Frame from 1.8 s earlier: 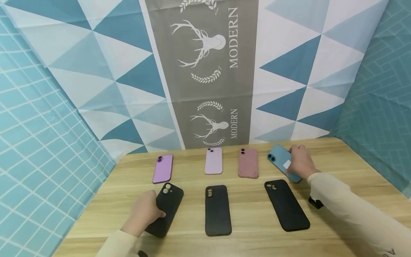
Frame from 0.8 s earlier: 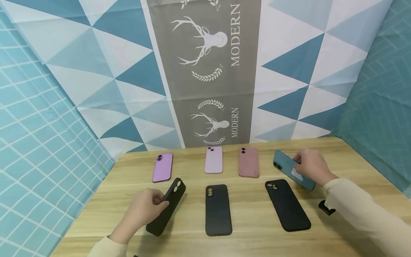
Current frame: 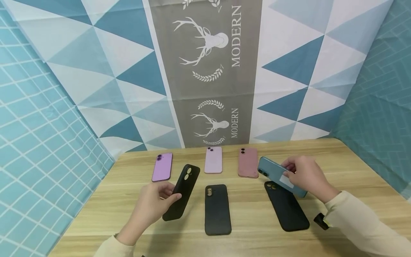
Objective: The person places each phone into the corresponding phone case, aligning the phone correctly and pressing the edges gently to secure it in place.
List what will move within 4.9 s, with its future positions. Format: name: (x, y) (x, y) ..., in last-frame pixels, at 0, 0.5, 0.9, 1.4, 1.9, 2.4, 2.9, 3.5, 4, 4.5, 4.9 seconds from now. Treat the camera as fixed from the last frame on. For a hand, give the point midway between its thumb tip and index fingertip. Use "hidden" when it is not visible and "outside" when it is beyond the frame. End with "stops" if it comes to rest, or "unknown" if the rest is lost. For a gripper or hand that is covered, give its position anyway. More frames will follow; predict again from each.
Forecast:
black phone case with vertical camera cutouts: (182, 193) (182, 193) (184, 196) (188, 196) (189, 195) (195, 193) (195, 194) (202, 195) (206, 197) (214, 192) (217, 183)
teal blue phone: (283, 177) (271, 183) (271, 189) (267, 193) (269, 192) (261, 189) (259, 187) (251, 188) (245, 182) (240, 181) (239, 178)
left hand: (175, 197) (176, 198) (178, 201) (182, 202) (183, 199) (188, 198) (189, 198) (193, 198) (193, 199) (199, 193) (201, 183)
right hand: (281, 173) (270, 179) (269, 185) (265, 190) (266, 188) (261, 185) (260, 182) (256, 183) (253, 183) (249, 183) (245, 183)

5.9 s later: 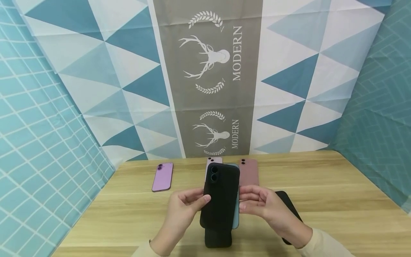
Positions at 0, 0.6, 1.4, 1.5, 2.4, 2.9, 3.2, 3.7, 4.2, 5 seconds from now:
black phone case with vertical camera cutouts: (220, 197) (223, 197) (226, 191) (228, 189) (236, 190) (229, 180) (231, 181) (232, 182) (232, 185) (235, 196)
teal blue phone: (230, 197) (225, 197) (227, 190) (229, 189) (236, 189) (229, 180) (231, 180) (232, 182) (232, 185) (235, 196)
left hand: (207, 195) (209, 193) (212, 191) (215, 192) (228, 211) (227, 206) (228, 207) (230, 205) (229, 201) (229, 208)
right hand: (235, 201) (234, 201) (225, 207) (228, 205) (231, 203) (230, 201) (231, 201) (233, 201) (232, 198) (235, 190)

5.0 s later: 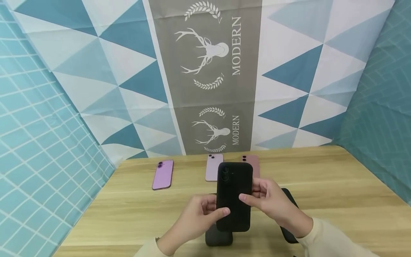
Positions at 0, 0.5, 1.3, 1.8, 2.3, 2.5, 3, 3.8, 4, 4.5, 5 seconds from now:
black phone case with vertical camera cutouts: (234, 197) (232, 198) (238, 210) (236, 209) (239, 215) (236, 217) (234, 223) (235, 226) (236, 225) (233, 210) (230, 202)
teal blue phone: (234, 197) (232, 198) (238, 209) (236, 208) (239, 214) (236, 216) (234, 223) (235, 226) (236, 225) (233, 210) (230, 202)
left hand: (228, 209) (222, 200) (228, 207) (226, 207) (224, 201) (223, 199) (221, 201) (221, 202) (223, 202) (223, 205) (219, 197)
right hand: (234, 190) (233, 196) (238, 201) (239, 198) (240, 202) (239, 202) (238, 195) (237, 198) (239, 197) (241, 185) (235, 200)

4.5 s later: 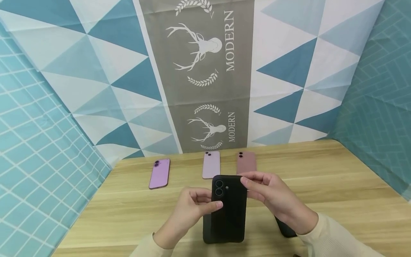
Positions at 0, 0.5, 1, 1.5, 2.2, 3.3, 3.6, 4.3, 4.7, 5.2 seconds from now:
black phone case with vertical camera cutouts: (229, 208) (225, 198) (227, 184) (219, 184) (174, 198) (160, 207) stops
teal blue phone: (229, 208) (225, 199) (228, 186) (220, 184) (175, 201) (166, 204) stops
black phone case with diagonal camera cutouts: (285, 225) (285, 225) (285, 225) (285, 225) (285, 225) (285, 225) (285, 225) (269, 210) (266, 205) (262, 204)
left hand: (218, 203) (214, 195) (219, 200) (209, 194) (167, 212) (154, 217) (158, 209) (159, 188) (167, 177) (194, 164)
right hand: (236, 183) (231, 198) (234, 186) (229, 200) (259, 191) (278, 191) (280, 201) (278, 210) (280, 215) (280, 214)

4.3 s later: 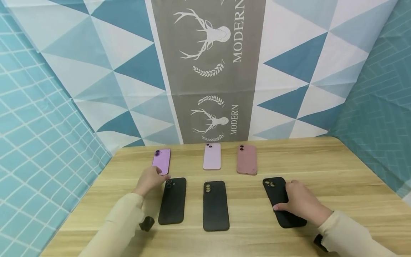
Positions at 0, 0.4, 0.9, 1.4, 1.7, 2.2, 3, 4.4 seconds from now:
black phone case with diagonal camera cutouts: (284, 202) (282, 199) (280, 198) (283, 198) (284, 195) (273, 192) (263, 189) (274, 198)
left hand: (161, 177) (169, 167) (196, 155) (213, 161) (214, 160) (213, 159) (213, 156) (208, 153)
right hand: (277, 203) (279, 207) (279, 206) (279, 206) (279, 205) (276, 198) (274, 194) (282, 191)

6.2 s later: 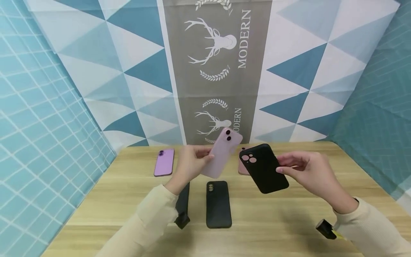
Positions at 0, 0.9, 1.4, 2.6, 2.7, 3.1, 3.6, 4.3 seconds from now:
black phone case with diagonal camera cutouts: (264, 168) (257, 162) (255, 161) (246, 170) (245, 170) (238, 159) (238, 163) (243, 159)
pale pink phone: (222, 153) (239, 151) (241, 154) (243, 168) (242, 169) (237, 159) (237, 163) (242, 159)
left hand: (211, 154) (228, 157) (234, 162) (239, 171) (237, 171) (229, 162) (229, 165) (233, 177)
right hand: (275, 168) (266, 163) (264, 160) (255, 168) (254, 169) (247, 176) (245, 182) (248, 178)

